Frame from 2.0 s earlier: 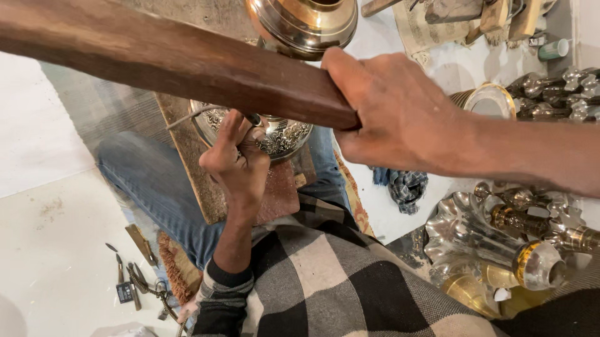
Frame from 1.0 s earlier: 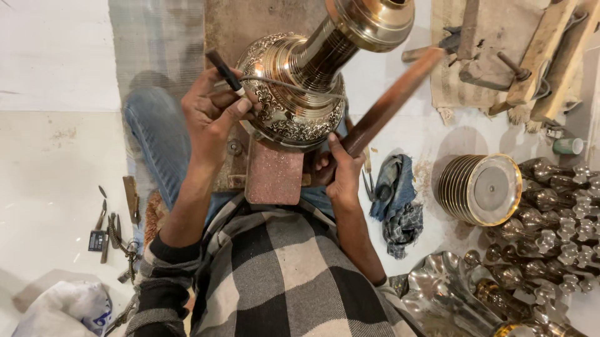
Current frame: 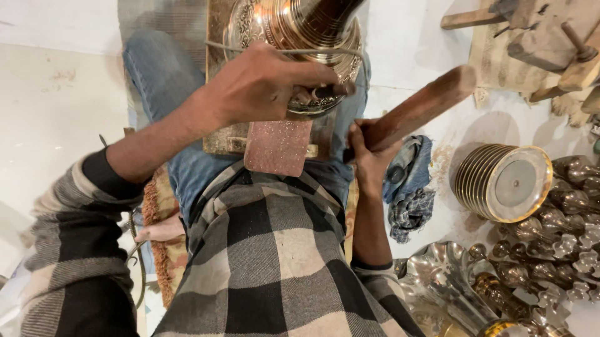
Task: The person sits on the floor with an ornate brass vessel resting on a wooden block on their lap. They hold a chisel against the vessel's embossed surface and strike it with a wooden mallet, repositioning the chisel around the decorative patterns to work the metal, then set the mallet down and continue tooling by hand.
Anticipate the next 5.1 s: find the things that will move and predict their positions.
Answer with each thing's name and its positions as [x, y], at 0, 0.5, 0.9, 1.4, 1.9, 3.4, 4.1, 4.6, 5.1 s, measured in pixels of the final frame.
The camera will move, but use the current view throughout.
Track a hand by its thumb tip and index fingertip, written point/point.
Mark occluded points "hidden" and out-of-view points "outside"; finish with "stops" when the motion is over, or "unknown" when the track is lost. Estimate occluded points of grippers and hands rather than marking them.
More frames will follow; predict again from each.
wooden mallet stick: [412, 112] [408, 112] [450, 139] [418, 134] [389, 130] [387, 137] [485, 161] [389, 123] [470, 144]
dark-handled chisel: [328, 91] [326, 103] [326, 103] [325, 103] [325, 104] [333, 107] [330, 99] stops
left hand: [303, 89]/[338, 78] [297, 86]/[330, 86] [309, 99]/[328, 90] [304, 97]/[329, 90] [311, 100]/[330, 93] [317, 93]/[345, 92] [304, 88]/[336, 84] [311, 76]/[346, 77] [291, 75]/[341, 79]
right hand: [351, 120]/[358, 117] [380, 142]/[389, 140] [407, 132]/[417, 132] [401, 152]/[416, 143] [403, 147]/[411, 141] [385, 155]/[389, 147] [409, 131]/[425, 137] [372, 139]/[381, 130] [388, 137]/[400, 142]

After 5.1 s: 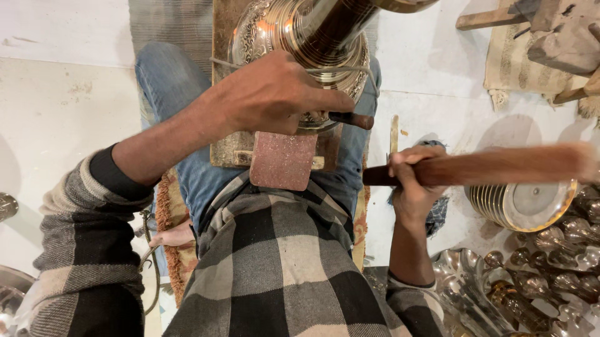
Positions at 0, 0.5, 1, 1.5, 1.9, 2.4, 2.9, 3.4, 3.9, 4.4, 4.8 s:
wooden mallet stick: [483, 168] [397, 149] [412, 168] [446, 176] [422, 169] [424, 182] [397, 148] [446, 191] [376, 146] [454, 182] [429, 170]
dark-handled chisel: [341, 117] [340, 118] [341, 121] [344, 122] [345, 125] [342, 130] [347, 114] [341, 118] [350, 115] [345, 115] [345, 115]
left hand: [302, 97]/[350, 102] [307, 99]/[353, 103] [310, 100]/[355, 105] [309, 99]/[361, 109] [323, 124]/[361, 112] [307, 97]/[354, 110] [308, 100]/[361, 102] [302, 98]/[349, 105] [309, 94]/[365, 106] [303, 101]/[360, 107] [303, 91]/[358, 104]
right hand: [398, 158]/[410, 162] [396, 161]/[401, 154] [393, 162]/[404, 168] [389, 155]/[402, 157] [388, 146]/[397, 147] [380, 155]/[391, 159] [394, 156]/[405, 151] [398, 155]/[411, 161] [344, 156]/[359, 158] [396, 162]/[407, 167] [382, 156]/[392, 159]

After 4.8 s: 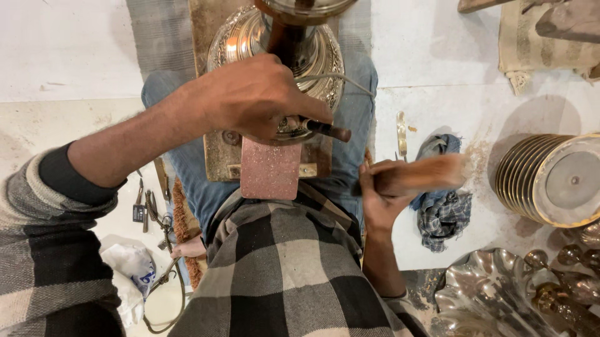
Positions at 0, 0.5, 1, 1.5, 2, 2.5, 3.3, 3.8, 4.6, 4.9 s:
wooden mallet stick: [414, 176] [378, 160] [418, 190] [365, 161] [401, 191] [394, 177] [402, 190] [360, 134] [250, 86] [177, 64]
dark-handled chisel: [319, 127] [319, 130] [320, 133] [321, 137] [322, 140] [328, 133] [324, 120] [237, 91] [243, 129] [244, 129]
left hand: [274, 108]/[330, 115] [279, 109]/[333, 115] [285, 112]/[334, 121] [288, 117]/[336, 123] [289, 120]/[336, 123] [286, 115]/[342, 119] [296, 108]/[328, 104] [262, 98]/[241, 79] [250, 104]/[218, 74] [248, 104]/[223, 73]
right hand: [365, 164]/[375, 167] [357, 158]/[365, 157] [367, 159]/[378, 168] [351, 157]/[359, 161] [357, 149]/[355, 159] [364, 145]/[365, 154] [348, 156]/[359, 163] [328, 157]/[338, 147] [396, 93]/[401, 71] [344, 68]/[344, 35]

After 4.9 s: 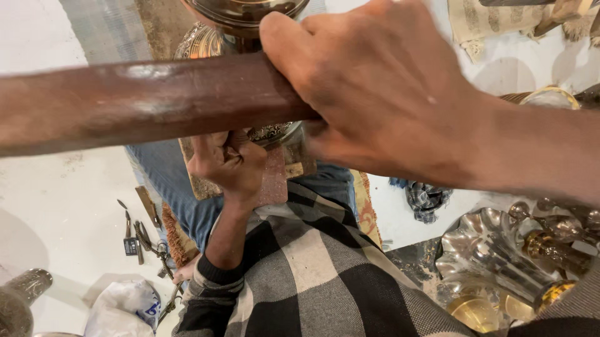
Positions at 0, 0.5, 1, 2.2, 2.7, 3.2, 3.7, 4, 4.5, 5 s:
wooden mallet stick: [159, 101] [179, 122] [162, 101] [152, 97] [203, 95] [150, 95] [213, 86] [395, 48] [376, 88] [310, 109]
dark-handled chisel: [230, 147] [229, 149] [228, 137] [225, 145] [224, 138] [225, 142] [231, 128] [100, 124] [101, 113] [127, 102]
ornate brass vessel: [239, 42] [239, 42] [239, 42] [239, 42] [239, 42] [239, 42] [239, 42] [239, 42] [239, 42] [246, 54]
left hand: [229, 122]/[200, 96] [234, 124]/[225, 109] [228, 113]/[207, 97] [228, 129]/[199, 93] [222, 116]/[200, 92] [224, 110]/[212, 84] [225, 99]/[225, 83] [130, 111]/[92, 95] [100, 101]/[110, 89] [127, 86]/[127, 69]
right hand: [321, 77]/[317, 47] [263, 106]/[284, 75] [320, 101]/[310, 70] [322, 98]/[321, 69] [332, 104]/[334, 74] [324, 101]/[326, 72] [357, 97]/[354, 73] [315, 118]/[328, 111] [291, 123]/[308, 101] [266, 111]/[289, 109]

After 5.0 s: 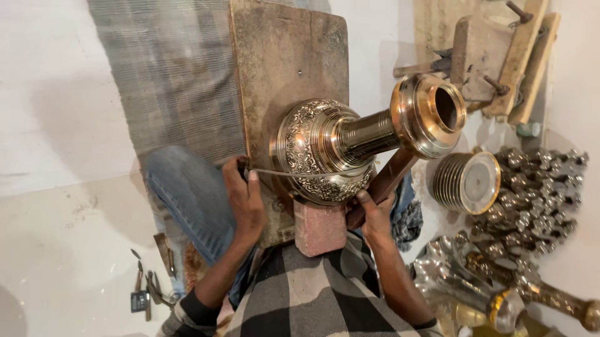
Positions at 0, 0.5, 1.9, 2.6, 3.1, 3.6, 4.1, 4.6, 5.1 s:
wooden mallet stick: [386, 180] [393, 180] [391, 162] [504, 159] [424, 160] [436, 169] [431, 168] [425, 167] [414, 170]
dark-handled chisel: [244, 168] [259, 177] [391, 144] [385, 145] [388, 147] [388, 146] [395, 149] [397, 148] [392, 155]
left hand: [253, 158]/[242, 140] [270, 168]/[255, 155] [359, 148]/[402, 138] [357, 154]/[386, 139] [359, 154]/[392, 139] [364, 150]/[386, 139] [369, 149]/[392, 142] [373, 148]/[394, 142] [368, 151]/[392, 146]
right hand: [354, 180]/[361, 176] [362, 183]/[368, 179] [389, 197]/[404, 171] [456, 190]/[482, 177] [436, 192]/[450, 176] [444, 197]/[469, 175] [439, 196]/[465, 177] [437, 196]/[453, 172] [430, 202]/[446, 179]

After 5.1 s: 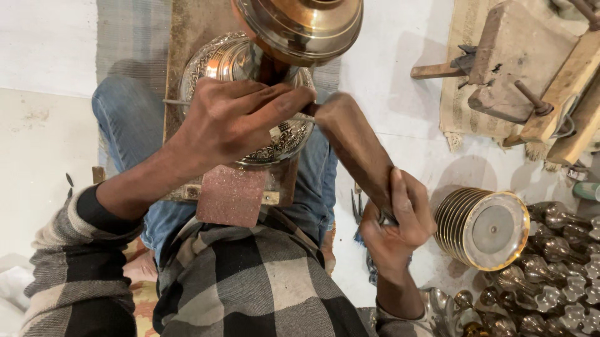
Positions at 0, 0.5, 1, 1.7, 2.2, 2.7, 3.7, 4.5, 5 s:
wooden mallet stick: [360, 154] [391, 176] [383, 175] [373, 179] [380, 188] [363, 185] [350, 178] [330, 164] [323, 157]
dark-handled chisel: [310, 110] [306, 107] [303, 115] [295, 115] [288, 114] [288, 119] [277, 113] [258, 104] [254, 98]
left hand: [281, 97]/[306, 93] [283, 95]/[301, 89] [271, 94]/[296, 97] [259, 92]/[292, 97] [257, 83]/[289, 99] [258, 84]/[291, 96] [253, 95]/[276, 91] [238, 95]/[265, 84] [242, 94]/[263, 85]
right hand: [377, 206]/[393, 172] [379, 203]/[390, 180] [379, 202]/[411, 182] [375, 204]/[406, 189] [377, 213]/[408, 189] [370, 211]/[394, 193] [373, 213]/[386, 192] [383, 202]/[365, 180] [384, 193]/[364, 170]

